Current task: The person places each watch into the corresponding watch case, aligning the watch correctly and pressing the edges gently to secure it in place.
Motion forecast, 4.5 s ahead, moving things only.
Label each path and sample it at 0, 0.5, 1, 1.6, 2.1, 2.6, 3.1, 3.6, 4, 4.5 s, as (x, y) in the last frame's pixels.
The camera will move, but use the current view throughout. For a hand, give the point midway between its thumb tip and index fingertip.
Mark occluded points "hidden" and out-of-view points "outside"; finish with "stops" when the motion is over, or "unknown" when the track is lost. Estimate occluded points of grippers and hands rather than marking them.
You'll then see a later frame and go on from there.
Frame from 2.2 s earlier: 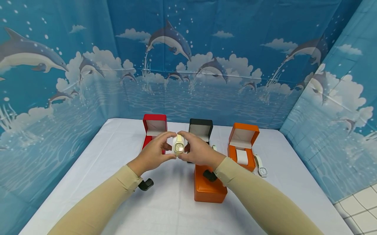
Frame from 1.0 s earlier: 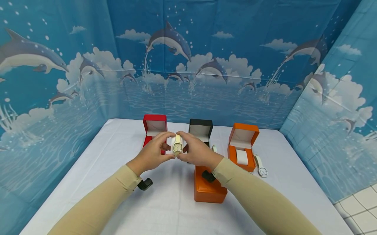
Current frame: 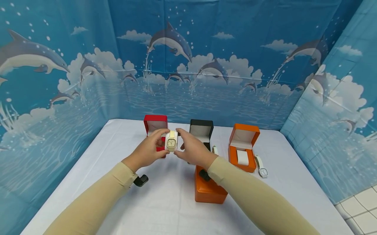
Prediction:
cream watch on a white cushion: (171, 142) (162, 139) (155, 138) (154, 140) (156, 142) (155, 143) stops
left hand: (175, 142) (165, 138) (160, 138) (159, 140) (160, 141) (160, 143) stops
right hand: (179, 141) (169, 139) (165, 139) (163, 141) (164, 144) stops

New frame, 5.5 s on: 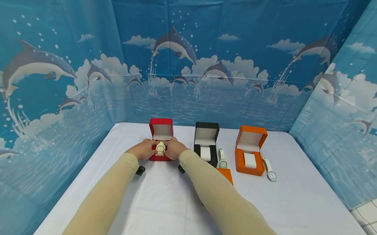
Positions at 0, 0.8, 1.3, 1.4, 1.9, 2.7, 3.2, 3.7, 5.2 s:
left hand: (164, 147) (164, 148) (164, 148) (164, 148) (164, 148) (163, 147) (156, 128) (158, 119) (158, 124)
right hand: (169, 149) (169, 148) (169, 149) (169, 149) (169, 149) (170, 147) (174, 132) (174, 121) (174, 124)

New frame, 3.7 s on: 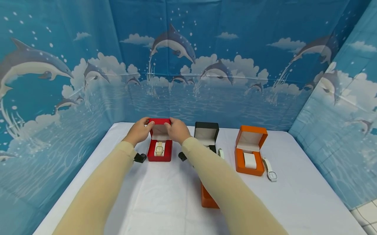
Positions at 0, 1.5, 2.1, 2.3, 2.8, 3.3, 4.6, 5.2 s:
left hand: (157, 119) (157, 124) (157, 125) (156, 125) (156, 128) (157, 128) (156, 132) (156, 134)
right hand: (173, 121) (173, 124) (173, 126) (173, 126) (173, 128) (172, 130) (172, 135) (172, 137)

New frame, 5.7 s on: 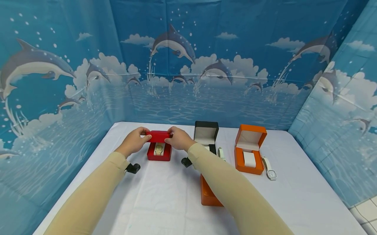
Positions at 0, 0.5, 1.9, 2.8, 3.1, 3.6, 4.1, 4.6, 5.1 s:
left hand: (156, 134) (156, 136) (156, 139) (156, 145) (157, 146) (157, 147) (156, 147) (177, 141) (203, 151)
right hand: (172, 137) (172, 138) (173, 141) (173, 147) (172, 147) (173, 148) (186, 138) (223, 147) (231, 163)

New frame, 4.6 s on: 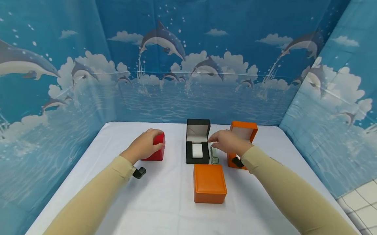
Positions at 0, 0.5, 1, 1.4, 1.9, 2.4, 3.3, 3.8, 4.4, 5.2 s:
left hand: (169, 140) (195, 149) (199, 150) (200, 150) stops
right hand: (215, 144) (223, 160) (221, 160) (221, 161) (221, 161) (220, 161) (220, 161) (220, 161) (221, 160) (222, 158)

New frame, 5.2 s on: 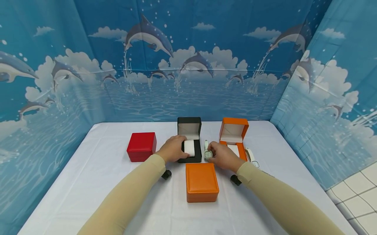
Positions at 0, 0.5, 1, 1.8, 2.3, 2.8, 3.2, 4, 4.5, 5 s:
white watch cushion: (189, 148) (189, 146) (189, 144) (189, 143) (191, 144) (192, 145) (192, 144) (191, 141) stops
pale green watch: (208, 151) (208, 150) (209, 146) (203, 142) (200, 142) (200, 142) (199, 141) stops
left hand: (194, 148) (194, 146) (193, 143) (195, 142) (197, 144) (198, 143) (198, 143) (196, 141) stops
right hand: (214, 156) (214, 154) (215, 151) (210, 146) (207, 146) (206, 145) (206, 144) stops

